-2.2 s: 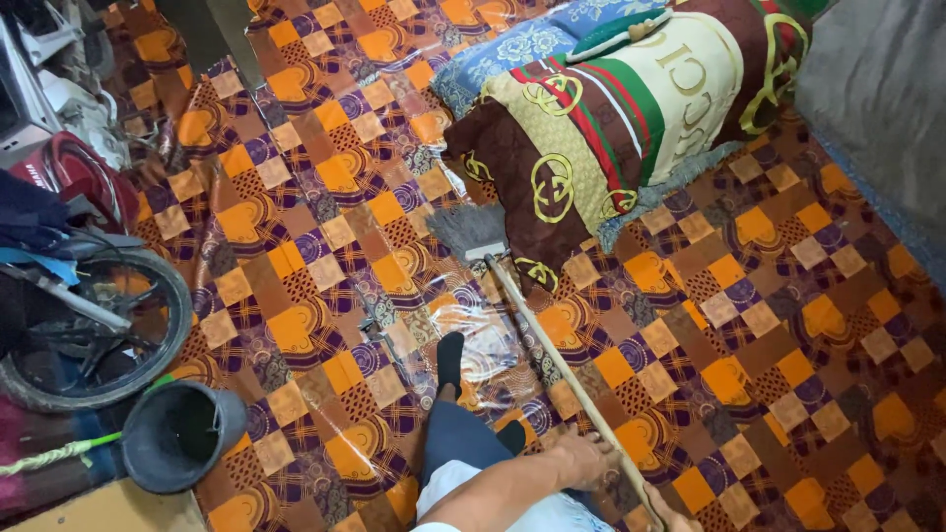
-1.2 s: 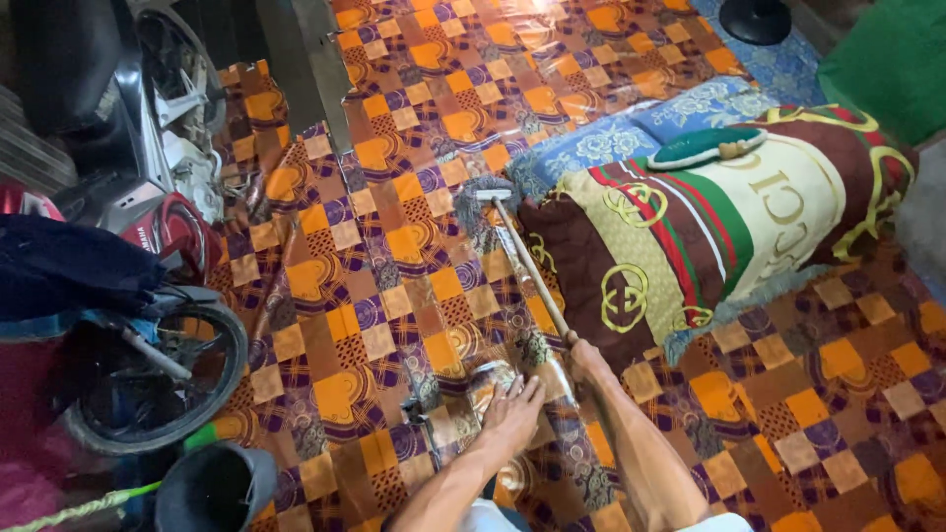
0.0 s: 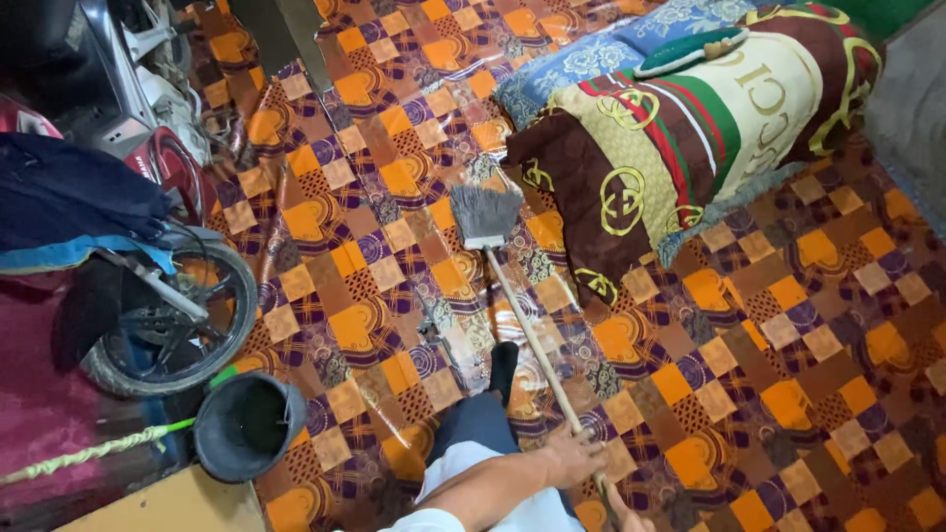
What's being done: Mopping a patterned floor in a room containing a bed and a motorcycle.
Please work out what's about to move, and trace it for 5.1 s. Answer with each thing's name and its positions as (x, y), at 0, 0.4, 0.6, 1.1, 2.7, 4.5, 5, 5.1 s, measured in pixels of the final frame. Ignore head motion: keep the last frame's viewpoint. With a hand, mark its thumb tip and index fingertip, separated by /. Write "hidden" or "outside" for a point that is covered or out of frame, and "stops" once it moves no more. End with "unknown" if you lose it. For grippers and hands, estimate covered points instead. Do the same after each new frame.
grey string mop with wooden handle: (529, 332) (517, 345) (514, 324) (464, 214) (479, 181) (450, 109) (446, 187) (443, 189)
left hand: (583, 473)/(606, 463) (570, 479)/(574, 475) (556, 449)/(572, 434) (437, 302)/(454, 275) (463, 286)/(495, 275) (426, 184)/(459, 173) (423, 316)/(428, 323) (422, 316)/(425, 323)

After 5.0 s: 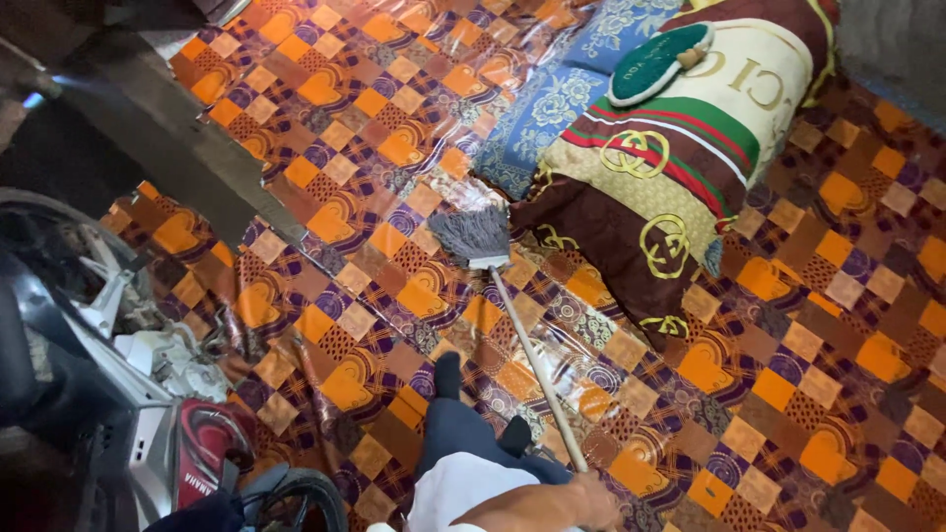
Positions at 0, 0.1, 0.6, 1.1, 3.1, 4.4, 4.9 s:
grey string mop with wooden handle: (529, 349) (525, 351) (487, 280) (378, 188) (461, 270) (430, 269) (487, 368)
left hand: (603, 529)/(605, 528) (598, 526)/(598, 526) (530, 398)/(542, 392) (405, 279)/(417, 264) (494, 381)/(507, 366) (467, 380)/(484, 368) (556, 525)/(567, 525)

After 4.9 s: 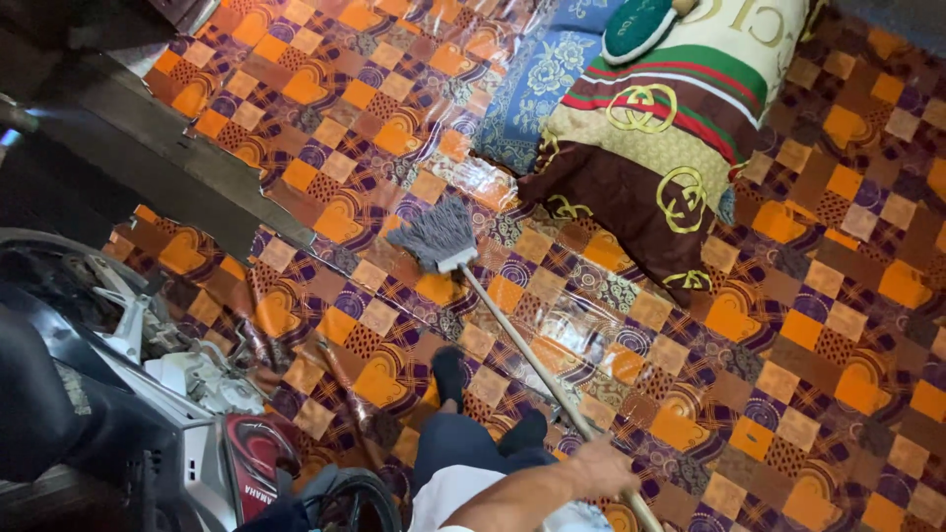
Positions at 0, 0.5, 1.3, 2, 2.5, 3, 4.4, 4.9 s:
grey string mop with wooden handle: (523, 347) (499, 322) (355, 207) (449, 306) (524, 372) (495, 353) (442, 313) (508, 386)
left hand: (617, 492)/(627, 491) (574, 438)/(592, 424) (389, 343)/(380, 310) (506, 402)/(530, 368) (639, 504)/(646, 492) (555, 448)/(568, 420) (504, 420)/(511, 379) (620, 502)/(643, 488)

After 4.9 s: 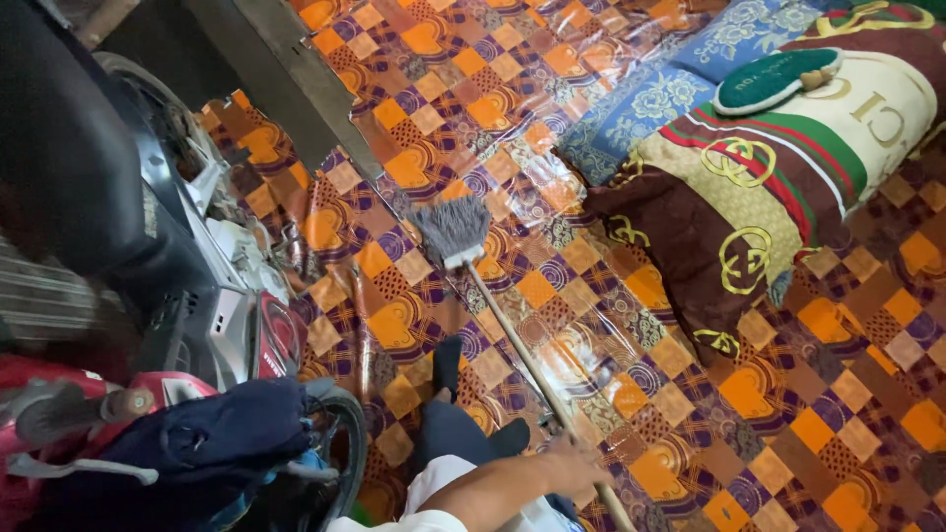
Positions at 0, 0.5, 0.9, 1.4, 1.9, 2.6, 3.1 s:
grey string mop with wooden handle: (516, 343) (497, 334) (462, 272) (455, 300) (514, 394) (502, 334) (455, 201)
left hand: (586, 482)/(611, 479) (529, 463)/(553, 422) (475, 385)/(489, 350) (487, 389)/(502, 366) outside (531, 445)/(547, 415) (443, 337)/(462, 302)

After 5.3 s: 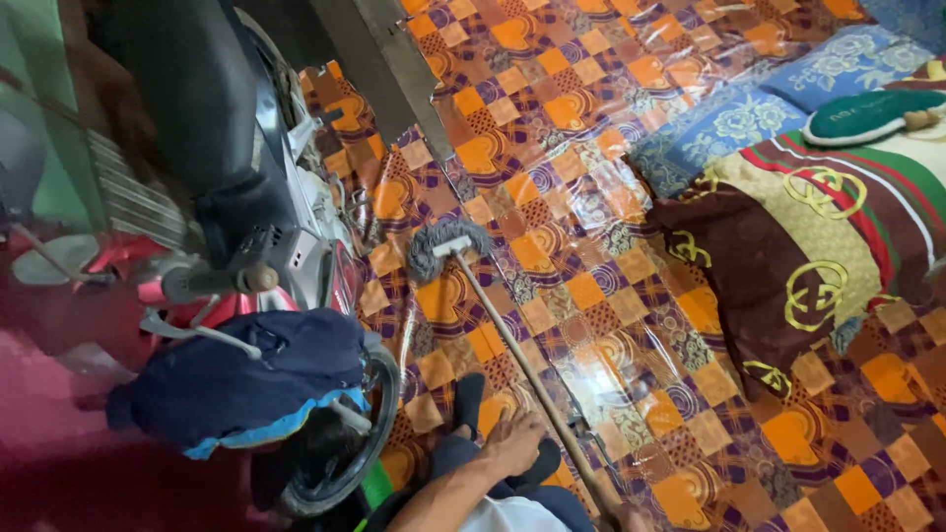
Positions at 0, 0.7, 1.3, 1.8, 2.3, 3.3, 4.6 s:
grey string mop with wooden handle: (507, 337) (449, 215) (486, 312) (514, 399) (494, 342) (460, 252) (533, 359)
left hand: (533, 452)/(538, 428) (456, 354)/(466, 331) (525, 439)/(538, 409) outside (548, 463)/(552, 451) (468, 375)/(483, 339) (563, 487)/(578, 468)
right hand: (604, 519)/(597, 482) (483, 297)/(482, 277) (567, 494)/(556, 445) unknown

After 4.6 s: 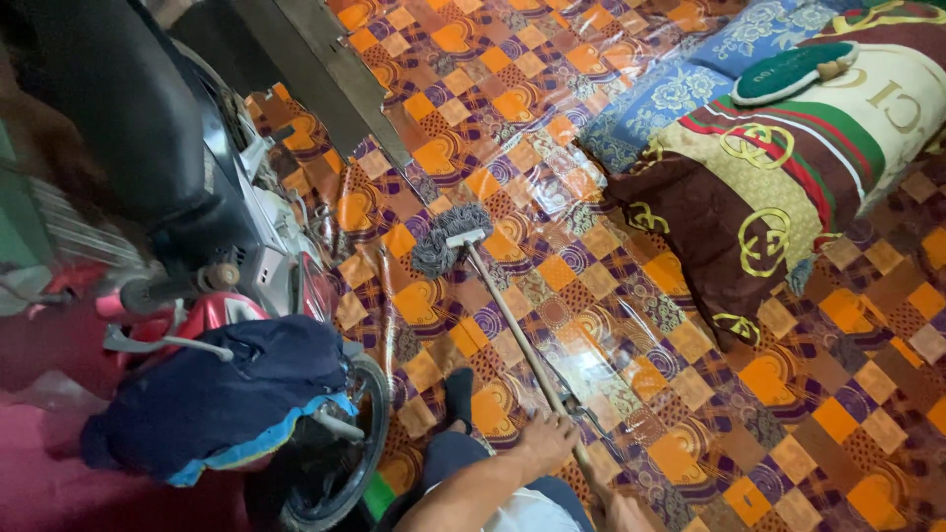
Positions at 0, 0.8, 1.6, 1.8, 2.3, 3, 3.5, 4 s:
grey string mop with wooden handle: (517, 330) (478, 259) (492, 375) (469, 347) (419, 250) (429, 268) (484, 384) (476, 384)
left hand: (563, 447)/(575, 427) (497, 371)/(501, 339) (594, 523)/(601, 508) (558, 474)/(572, 454) (448, 316)/(463, 288) (474, 333)/(486, 316) (578, 468)/(608, 447) (546, 453)/(557, 434)
right hand: (596, 488)/(585, 449) (529, 359)/(519, 333) (585, 480)/(558, 434) (574, 467)/(550, 424) (494, 332)/(477, 300) (531, 374)/(504, 341) (673, 530)/(645, 483) unknown

